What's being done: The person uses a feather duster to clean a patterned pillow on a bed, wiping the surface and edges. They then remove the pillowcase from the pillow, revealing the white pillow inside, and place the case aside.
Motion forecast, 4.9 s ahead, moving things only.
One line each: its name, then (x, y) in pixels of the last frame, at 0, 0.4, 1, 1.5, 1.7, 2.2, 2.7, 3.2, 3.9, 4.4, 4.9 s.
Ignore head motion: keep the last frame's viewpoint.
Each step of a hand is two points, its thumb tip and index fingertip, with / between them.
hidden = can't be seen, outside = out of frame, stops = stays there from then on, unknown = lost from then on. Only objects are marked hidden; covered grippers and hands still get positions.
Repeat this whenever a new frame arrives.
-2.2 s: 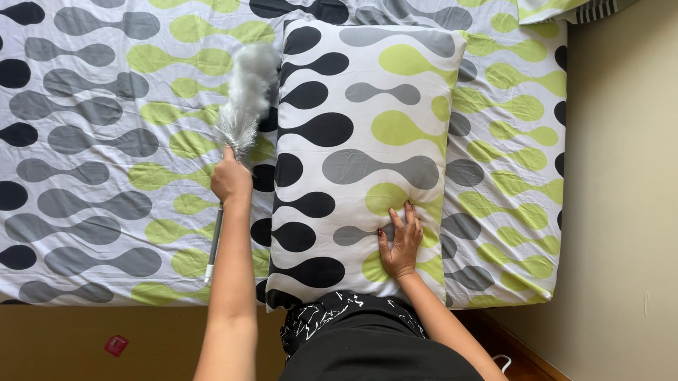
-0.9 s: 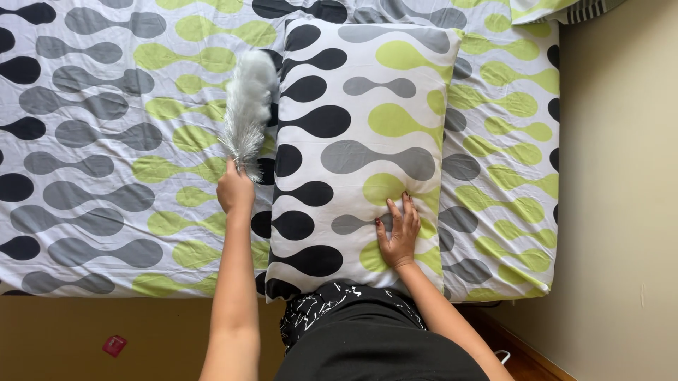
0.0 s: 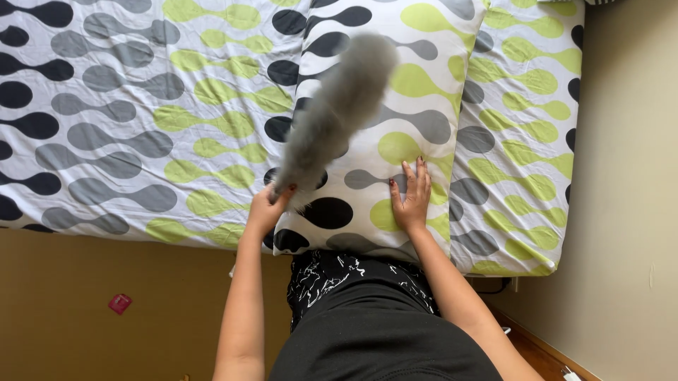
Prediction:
grey feather duster: (328, 122) (231, 155) (426, 165) (531, 131) (481, 100) (295, 207) (314, 158) (298, 214) (369, 131) (352, 150) (366, 162)
left hand: (291, 188)/(290, 185) (250, 190)/(257, 208) (350, 225)/(347, 206) (344, 233)/(336, 202) (347, 241)/(336, 200) (355, 241)/(341, 206) (358, 247)/(347, 210) (353, 240)/(348, 205) (344, 249)/(347, 214) (341, 247)/(345, 215) (347, 236)/(344, 211)
right hand: (392, 183)/(405, 163) (395, 187)/(406, 168) (337, 206)/(335, 191) (463, 173)/(475, 174) (459, 159)/(487, 147) (349, 226)/(325, 208) (354, 202)/(337, 181) (344, 235)/(328, 221) (375, 187)/(380, 169) (389, 210)/(380, 181) (413, 217)/(405, 187)

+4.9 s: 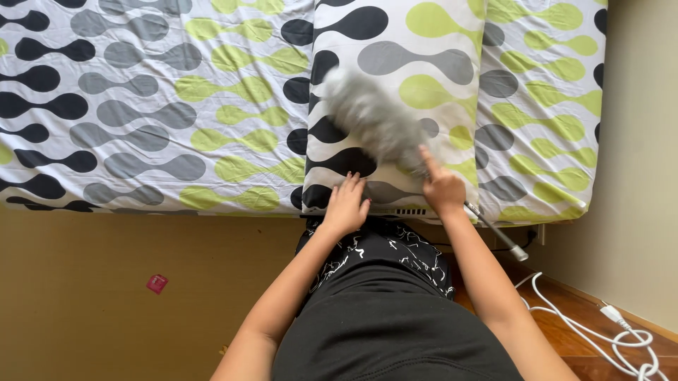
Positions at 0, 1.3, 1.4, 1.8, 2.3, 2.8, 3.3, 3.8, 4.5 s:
grey feather duster: (381, 125) (423, 81) (488, 48) (484, 60) (443, 28) (438, 23) (449, 22) outside outside
left hand: (368, 201)/(362, 177) (389, 139)/(349, 104) (393, 136)/(349, 100) (395, 138)/(353, 102) (393, 136)/(355, 101) (395, 134)/(357, 101) (402, 121)/(358, 78) (424, 103)/(374, 53) (424, 102)/(377, 50)
right hand: (433, 177)/(423, 146) (466, 133)/(463, 108) (479, 109)/(484, 97) (476, 112)/(481, 99) (448, 91)/(450, 82) (455, 94)/(456, 83) (474, 89)/(475, 73) (495, 49)/(498, 33) (487, 54)/(490, 35)

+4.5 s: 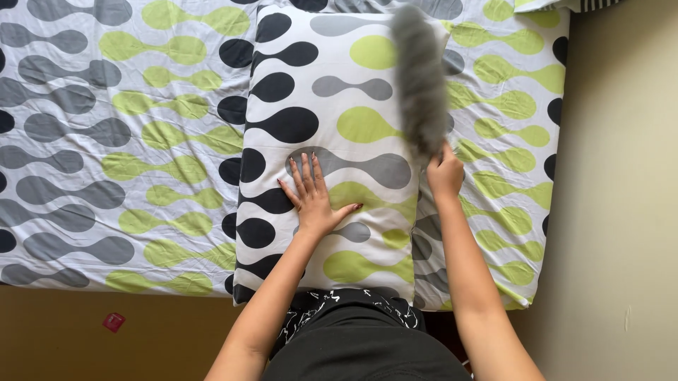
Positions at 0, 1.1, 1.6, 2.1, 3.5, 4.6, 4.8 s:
grey feather duster: (423, 90) (354, 121) (298, 125) (290, 155) (428, 156) (418, 113) (275, 133)
patterned pillow with striped back: (333, 159) (333, 159) (333, 159) (333, 159) (281, 204) (301, 184) (301, 184)
left hand: (361, 207)/(311, 158) (361, 209)/(317, 161) (361, 211)/(319, 164) (359, 214)/(321, 166) (238, 221)/(243, 225) (277, 141)/(245, 114) (279, 168)/(241, 139)
right hand: (432, 154)/(435, 135) (415, 166)/(402, 142) (368, 158)/(346, 135) (365, 179)/(347, 159) (418, 197)/(418, 191) (416, 178)/(417, 172) (346, 193)/(331, 157)

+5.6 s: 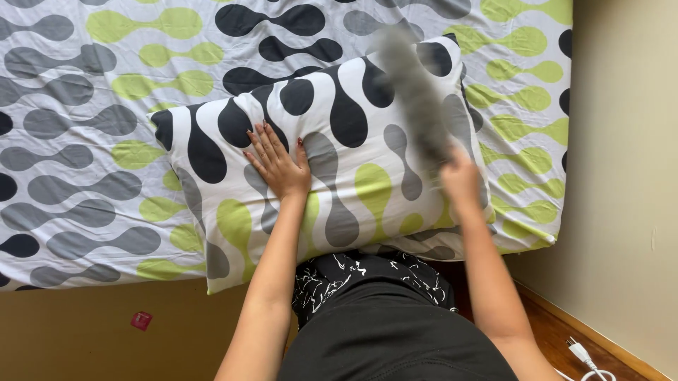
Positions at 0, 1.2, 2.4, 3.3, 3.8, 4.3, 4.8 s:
grey feather duster: (422, 108) (406, 116) (438, 115) (452, 133) (450, 121) (308, 167) (270, 274)
patterned pillow with striped back: (326, 161) (326, 161) (326, 161) (326, 161) (326, 181) (321, 195) (321, 195)
left hand: (299, 141)/(263, 125) (295, 141)/(262, 125) (297, 139)/(263, 123) (299, 141)/(266, 124) (231, 205)/(202, 197) (224, 241)/(223, 237) (224, 265)/(237, 259)
right hand: (449, 164)/(448, 141) (460, 163)/(450, 137) (459, 157)/(453, 153) (475, 189)/(473, 176) (446, 189)/(447, 170) (361, 221)/(348, 198) (334, 269)/(301, 266)

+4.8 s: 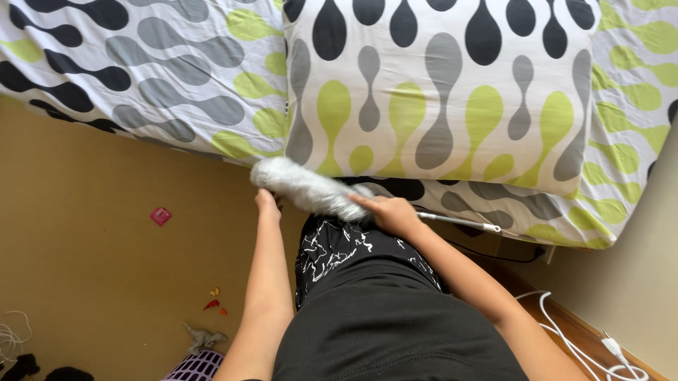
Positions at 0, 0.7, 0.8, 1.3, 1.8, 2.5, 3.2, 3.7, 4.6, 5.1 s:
grey feather duster: (318, 194) (363, 127) (417, 116) (419, 153) (429, 141) (597, 168) outside outside (425, 116) (393, 146)
patterned pillow with striped back: (440, 87) (440, 87) (440, 87) (440, 87) (440, 87) (438, 101) (464, 103) (457, 148) (419, 107) (419, 107)
left hand: (262, 184)/(273, 183) (248, 188)/(264, 186) (250, 184)/(263, 184) (264, 171)/(256, 172) (335, 152)/(298, 129) (354, 194)/(341, 135) (322, 139)/(324, 125) (337, 87)/(305, 102) (309, 85)/(295, 64) (290, 161)/(283, 167)
right hand: (379, 209)/(350, 195) (398, 197)/(383, 171) (418, 188)/(422, 157) (453, 216)/(455, 191) (440, 211)/(450, 190) (556, 194)/(563, 200) (605, 174)/(616, 166) outside (457, 166)/(462, 153) (423, 201)/(426, 187)

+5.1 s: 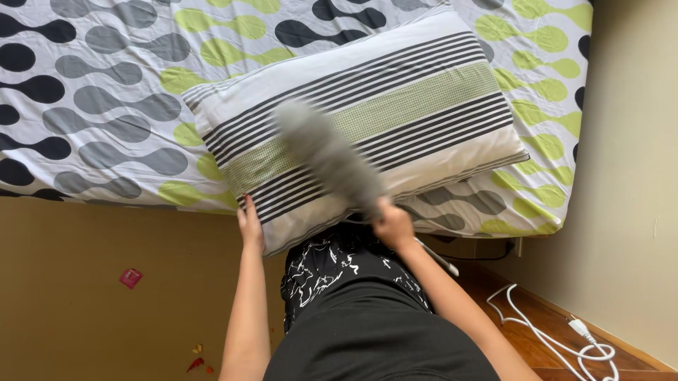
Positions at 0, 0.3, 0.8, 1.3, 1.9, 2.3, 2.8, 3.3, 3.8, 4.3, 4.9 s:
grey feather duster: (339, 167) (403, 153) (347, 204) (404, 161) (407, 175) (534, 145) (524, 171) (546, 166) (543, 174) (539, 155) (511, 119)
left hand: (245, 198)/(242, 204) (247, 192)/(249, 197) (247, 191)/(250, 201) (246, 190)/(249, 199) (245, 190)/(248, 201) (244, 189)/(244, 202) (257, 174)/(239, 158) (489, 139)/(473, 125) (485, 127)/(474, 127) (467, 121)/(461, 131) (297, 159)/(297, 159)
right hand: (378, 214)/(378, 200) (430, 203)/(433, 196) (407, 228)/(402, 214) (441, 212)/(446, 204) (454, 215)/(456, 201) (499, 193)/(492, 196) (505, 204)/(496, 208) (519, 207)/(505, 208) (519, 212)/(509, 210) (517, 201)/(506, 203) (499, 173)/(493, 172)

